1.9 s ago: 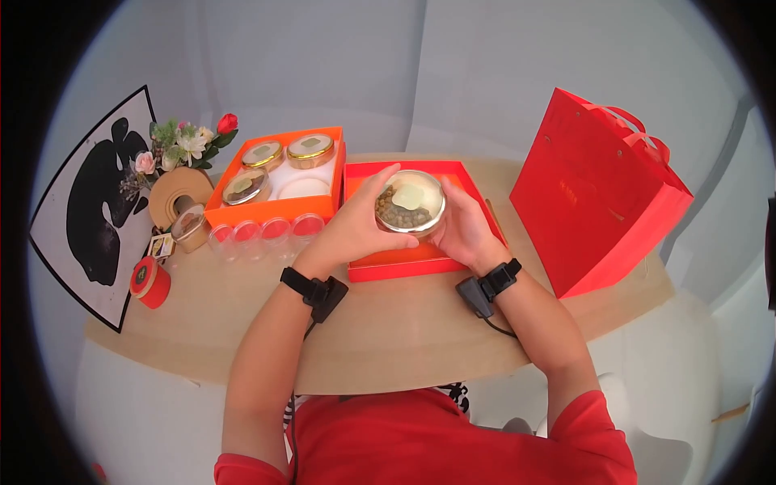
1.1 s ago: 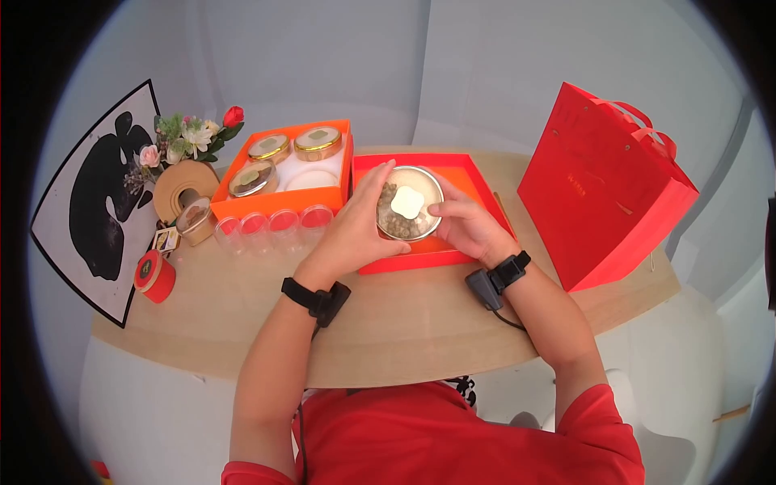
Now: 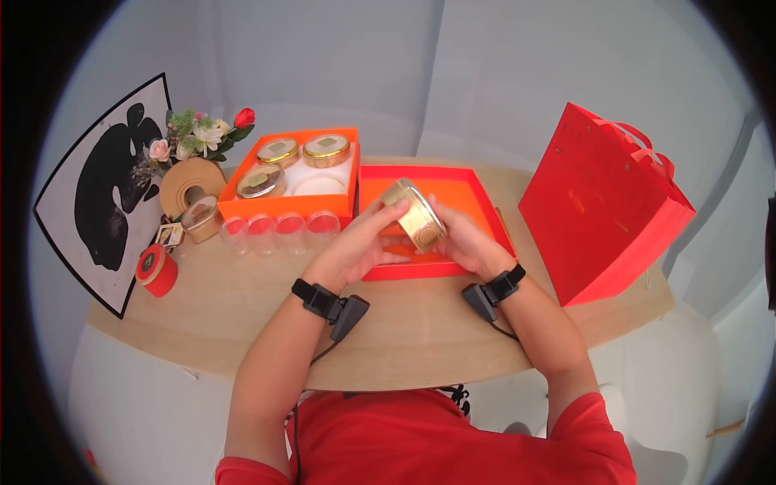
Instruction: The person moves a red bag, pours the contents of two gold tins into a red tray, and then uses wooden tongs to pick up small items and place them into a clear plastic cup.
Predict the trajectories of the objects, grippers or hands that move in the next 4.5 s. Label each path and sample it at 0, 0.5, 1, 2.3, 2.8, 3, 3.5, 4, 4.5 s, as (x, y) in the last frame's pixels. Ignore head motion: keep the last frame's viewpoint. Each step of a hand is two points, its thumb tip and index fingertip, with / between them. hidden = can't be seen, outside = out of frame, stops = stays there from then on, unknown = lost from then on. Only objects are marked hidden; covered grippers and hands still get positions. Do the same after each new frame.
round gold tin: (413, 217) (421, 220) (420, 223) (417, 221) (419, 223) (418, 223) (418, 222) (418, 225) (426, 228)
clear gold-rimmed tin lid: (423, 210) (435, 219) (434, 221) (431, 218) (432, 220) (432, 221) (432, 221) (433, 224) (441, 228)
left hand: (407, 203)/(412, 200) (427, 209)/(406, 191) (426, 215)/(413, 194) (436, 236)/(404, 187) (436, 243)/(412, 192) (436, 245)/(413, 192) (436, 244)/(412, 190) (435, 243)/(412, 192) (439, 253)/(418, 192)
right hand: (431, 194)/(405, 208) (438, 191)/(412, 200) (433, 202)/(412, 201) (426, 214)/(422, 192) (423, 222)/(421, 194) (423, 222)/(422, 193) (425, 224)/(422, 193) (425, 222)/(420, 196) (437, 196)/(413, 205)

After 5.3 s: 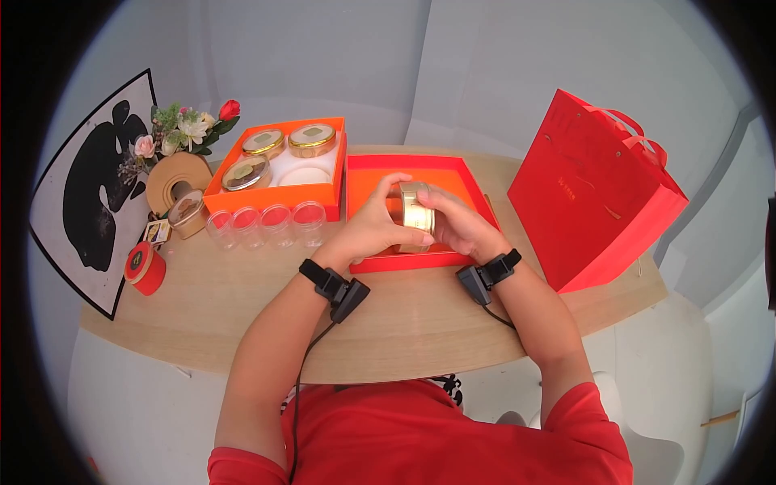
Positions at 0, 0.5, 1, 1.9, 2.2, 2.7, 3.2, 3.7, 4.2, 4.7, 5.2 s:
round gold tin: (415, 216) (414, 216) (411, 205) (409, 214) (409, 215) (408, 215) (401, 206) (391, 202) (389, 200) (389, 199) (388, 194)
left hand: (428, 241)/(411, 179) (426, 244)/(412, 180) (422, 218)/(389, 171) (425, 236)/(409, 179) (423, 237)/(409, 180) (420, 236)/(407, 179) (414, 219)/(390, 168) (409, 204)/(381, 172) (397, 206)/(377, 169) (398, 204)/(376, 167) (391, 203)/(377, 160)
right hand: (420, 189)/(404, 194) (420, 194)/(403, 192) (417, 198)/(409, 170) (413, 205)/(402, 183) (413, 206)/(401, 183) (415, 205)/(401, 183) (421, 189)/(408, 176) (426, 182)/(418, 173) stops

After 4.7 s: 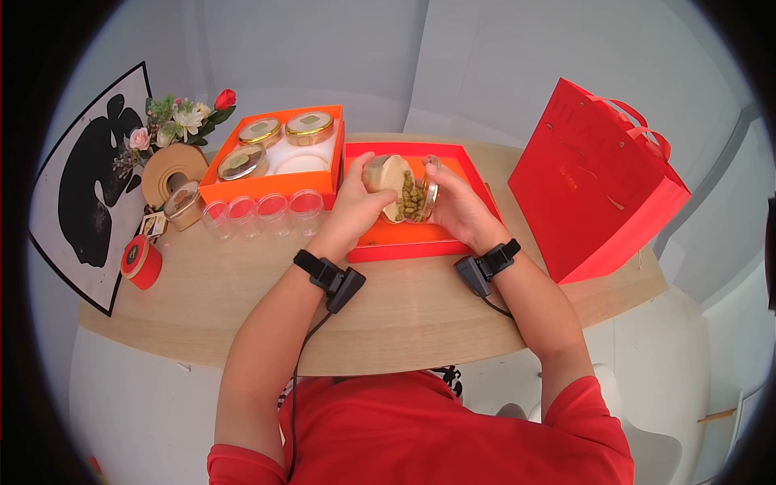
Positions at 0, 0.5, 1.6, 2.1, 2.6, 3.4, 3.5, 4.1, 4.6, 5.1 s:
round gold tin: (388, 187) (387, 181) (382, 162) (384, 166) (380, 160) (384, 167) (388, 169) (400, 183) (392, 184) (393, 183)
clear gold-rimmed tin lid: (430, 192) (430, 190) (433, 183) (434, 182) (413, 183) (434, 170) (427, 172) (442, 166) stops
green dried tea pellets: (411, 198) (411, 202) (404, 227) stops
left hand: (397, 191)/(375, 154) (389, 191)/(375, 147) (381, 180)/(376, 129) (382, 181)/(374, 130) (380, 177)/(367, 127) (378, 164)/(375, 140) (381, 162)/(386, 144) (378, 165)/(398, 157) (372, 164)/(389, 160) (370, 159)/(387, 158)
right hand: (430, 164)/(417, 162) (427, 167)/(422, 162) (432, 162)/(435, 156) (410, 182)/(441, 151) (392, 217)/(412, 155) (408, 186)/(441, 141) (404, 193)/(433, 142) (414, 182)/(449, 134) stops

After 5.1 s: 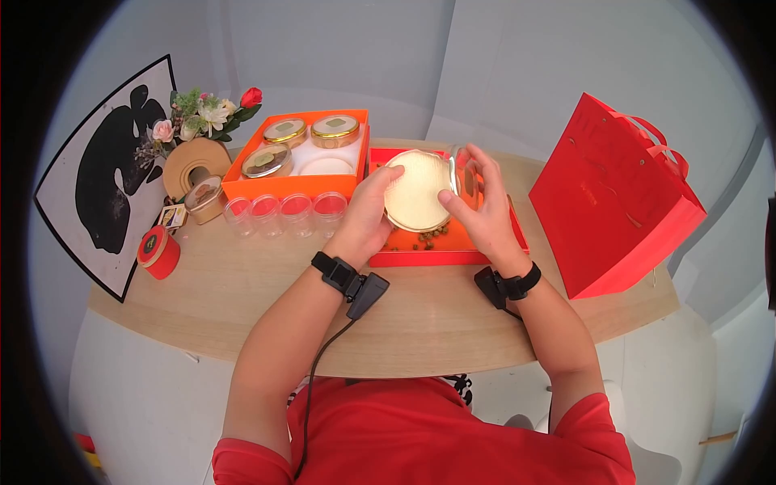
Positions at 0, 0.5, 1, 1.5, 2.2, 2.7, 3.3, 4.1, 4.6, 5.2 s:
round gold tin: (418, 190) (419, 190) (424, 190) (429, 197) (431, 200) (430, 199) (431, 195) (437, 176) stops
clear gold-rimmed tin lid: (466, 178) (463, 178) (457, 180) (444, 191) (443, 193) (439, 192) (436, 190) (437, 174) stops
left hand: (397, 166)/(413, 165) (396, 156)/(419, 160) (401, 160)/(425, 163) (414, 172)/(431, 171) (411, 173)/(436, 172) (411, 173)/(437, 172) (424, 186)/(429, 169) (418, 178)/(424, 169) (413, 172)/(421, 169) (426, 181)/(422, 167)
right hand: (440, 193)/(469, 147) (439, 192)/(468, 149) (435, 198)/(464, 153) (421, 217)/(449, 158) (421, 222)/(443, 159) unknown

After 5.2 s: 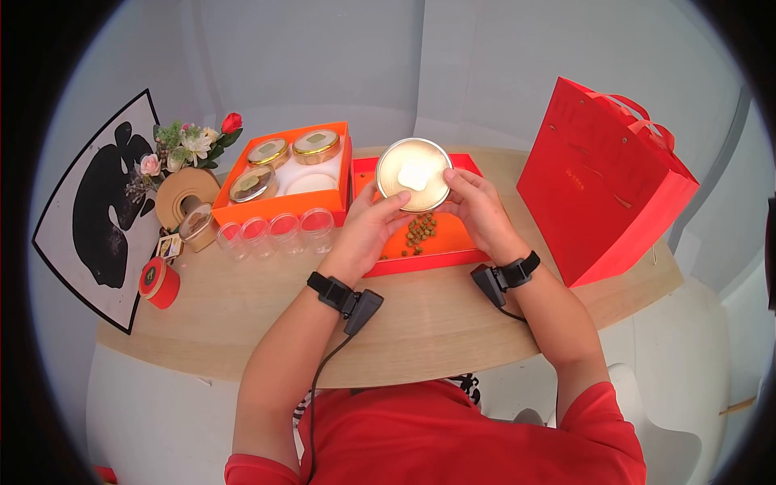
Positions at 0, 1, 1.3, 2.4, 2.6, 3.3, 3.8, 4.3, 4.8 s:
round gold tin: (413, 177) (411, 170) (356, 157) (307, 174) stops
clear gold-rimmed tin lid: (413, 173) (411, 163) (355, 148) (305, 169) stops
round gold tin: (253, 187) (253, 187) (253, 187) (253, 187) (253, 187) (253, 187) (253, 187) (259, 178) (258, 149)
clear gold-rimmed tin lid: (251, 183) (251, 183) (251, 183) (251, 183) (251, 183) (251, 183) (251, 183) (258, 174) (250, 144)
left hand: (404, 188)/(401, 173) (397, 176)/(400, 173) (335, 152)/(347, 159) (183, 189)/(191, 189) (185, 189)/(194, 188) (198, 189)/(205, 190) (243, 171)/(237, 164) (272, 197)/(258, 161) (270, 158)/(253, 130)
right hand: (449, 168)/(433, 170) (450, 164)/(435, 168) (389, 141)/(383, 155) (309, 167)/(326, 159) (304, 176)/(325, 167) (367, 159)/(368, 152) (402, 236)/(400, 237) (408, 234)/(403, 239) (407, 226)/(403, 235)

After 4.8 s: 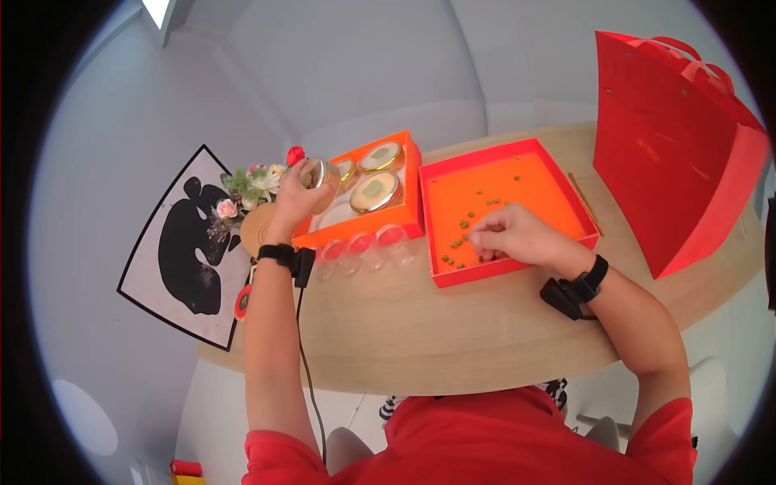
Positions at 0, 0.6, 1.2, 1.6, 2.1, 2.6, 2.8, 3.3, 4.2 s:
round gold tin: (320, 179) (504, 196) (481, 200) (469, 207) (465, 197) (468, 213) (474, 203) (480, 206) (474, 213)
clear gold-rimmed tin lid: (312, 176) (491, 186) (474, 188) (467, 194) (467, 185) (477, 204) (485, 196) (490, 200) (486, 207)
left hand: (333, 186)/(312, 162) (519, 210)/(494, 166) (481, 228)/(447, 181) (466, 215)/(435, 182) (469, 217)/(426, 175) (491, 242)/(441, 177) (499, 232)/(444, 171) (501, 233)/(462, 173) (491, 230)/(465, 179)
right hand: (472, 234)/(471, 242) (519, 153)/(484, 173) (515, 153)/(470, 176) (496, 169)/(480, 181) (476, 189)/(469, 181) (481, 178)/(457, 193) (479, 176)/(459, 189) (473, 188)/(465, 184) (471, 193)/(474, 176)

